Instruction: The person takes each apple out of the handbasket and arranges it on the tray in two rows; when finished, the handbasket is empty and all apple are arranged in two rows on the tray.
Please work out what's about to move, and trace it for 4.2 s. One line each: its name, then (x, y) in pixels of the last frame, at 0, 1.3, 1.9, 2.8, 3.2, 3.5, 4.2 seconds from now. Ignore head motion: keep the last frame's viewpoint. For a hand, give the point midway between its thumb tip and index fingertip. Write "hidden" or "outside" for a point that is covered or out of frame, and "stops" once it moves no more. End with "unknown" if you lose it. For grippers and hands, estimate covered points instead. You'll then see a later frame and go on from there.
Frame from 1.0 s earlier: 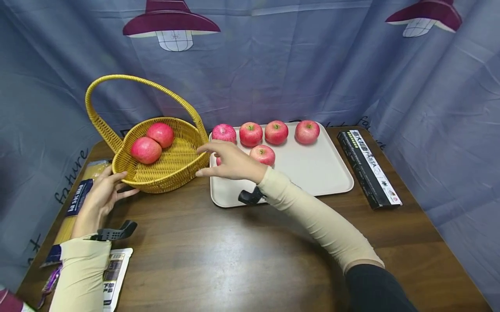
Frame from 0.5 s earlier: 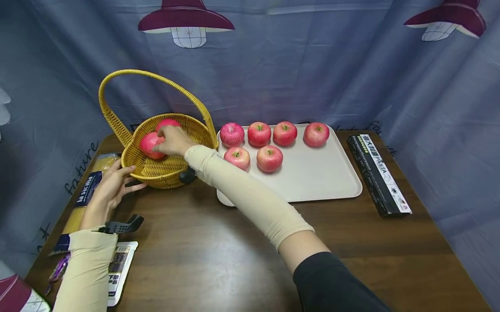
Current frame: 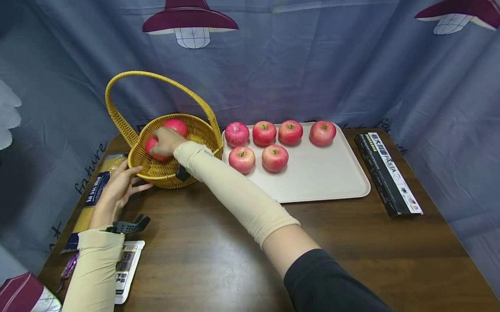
red apple: (159, 147) (167, 147) (271, 155) (309, 157) stops
right hand: (155, 143) (170, 148) (270, 156) (313, 153) (292, 146) (222, 156) (168, 128)

